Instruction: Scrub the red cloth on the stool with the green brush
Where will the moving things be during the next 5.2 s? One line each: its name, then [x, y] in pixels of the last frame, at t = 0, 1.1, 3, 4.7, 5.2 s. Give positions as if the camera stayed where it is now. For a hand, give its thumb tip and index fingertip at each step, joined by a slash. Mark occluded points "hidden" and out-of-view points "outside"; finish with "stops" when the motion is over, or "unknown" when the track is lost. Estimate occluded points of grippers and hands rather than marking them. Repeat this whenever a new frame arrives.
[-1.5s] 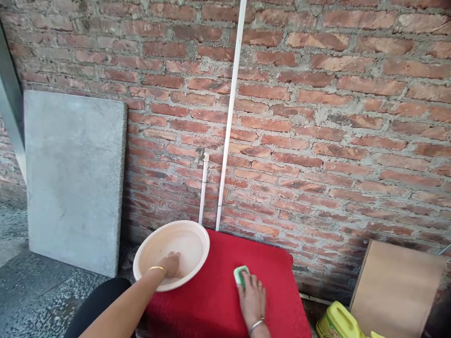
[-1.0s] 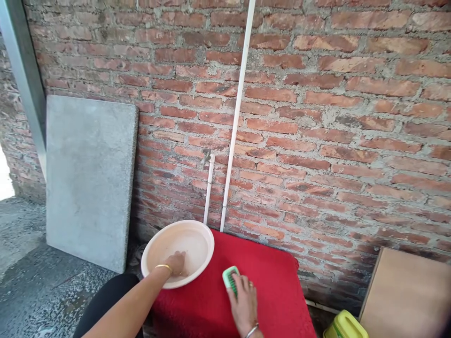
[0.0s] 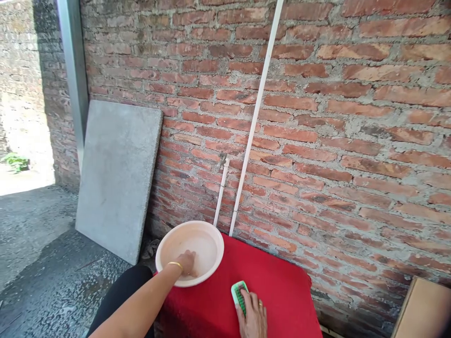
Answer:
green scrub brush: [240, 297] [236, 300] [283, 295] [277, 293] [227, 290]
right hand: [241, 299]/[241, 289] [238, 311]/[242, 297] [271, 294]/[274, 286] [276, 293]/[280, 290] [232, 296]/[233, 281]

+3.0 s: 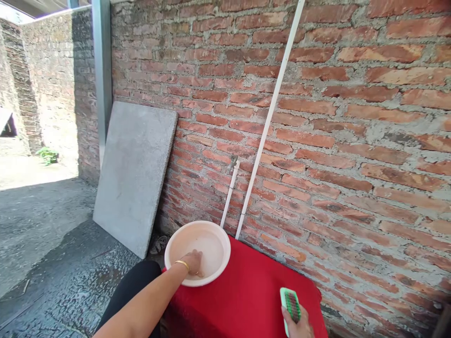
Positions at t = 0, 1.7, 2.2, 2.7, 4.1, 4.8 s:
green scrub brush: [291, 307] [284, 305] [232, 295] [285, 299] [237, 295] [235, 292]
right hand: [278, 304]/[281, 297] [284, 304]/[287, 301] [237, 302]/[238, 286] [283, 299]/[287, 301] [240, 305]/[241, 304] [238, 300]/[235, 301]

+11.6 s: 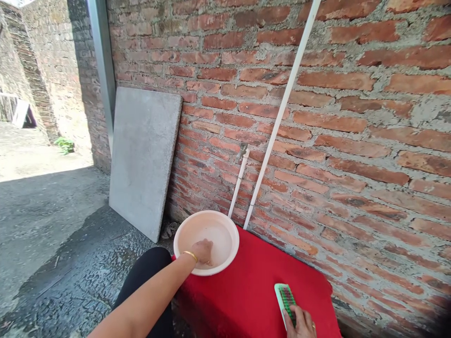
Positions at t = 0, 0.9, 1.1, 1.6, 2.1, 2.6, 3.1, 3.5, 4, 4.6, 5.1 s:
green scrub brush: [287, 303] [276, 300] [267, 298] [279, 299] [286, 297] [270, 291] [269, 296] [272, 296] [275, 297] [272, 295] [275, 298]
right hand: [284, 311]/[288, 307] [274, 311]/[276, 305] [267, 307]/[268, 303] [279, 308]/[280, 303] [282, 302]/[285, 299] [268, 298]/[270, 295] [269, 305]/[272, 301] [270, 304]/[273, 300] stops

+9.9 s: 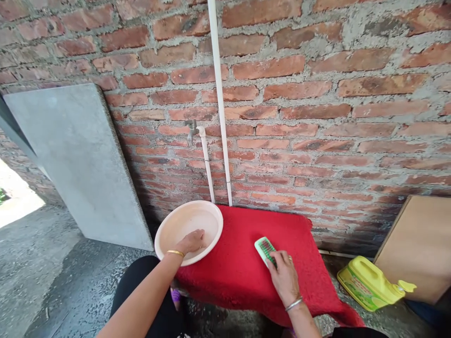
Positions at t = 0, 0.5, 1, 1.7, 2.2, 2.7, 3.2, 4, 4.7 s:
green scrub brush: [266, 252] [279, 252] [276, 251] [283, 243] [248, 250] [256, 253] [279, 247] [249, 258] [244, 261]
right hand: [268, 258]/[268, 257] [279, 257]/[278, 254] [277, 259]/[274, 256] [283, 250]/[282, 246] [253, 257]/[251, 254] [262, 261]/[259, 258] [281, 253]/[279, 251] [257, 266]/[253, 263] [252, 269]/[248, 267]

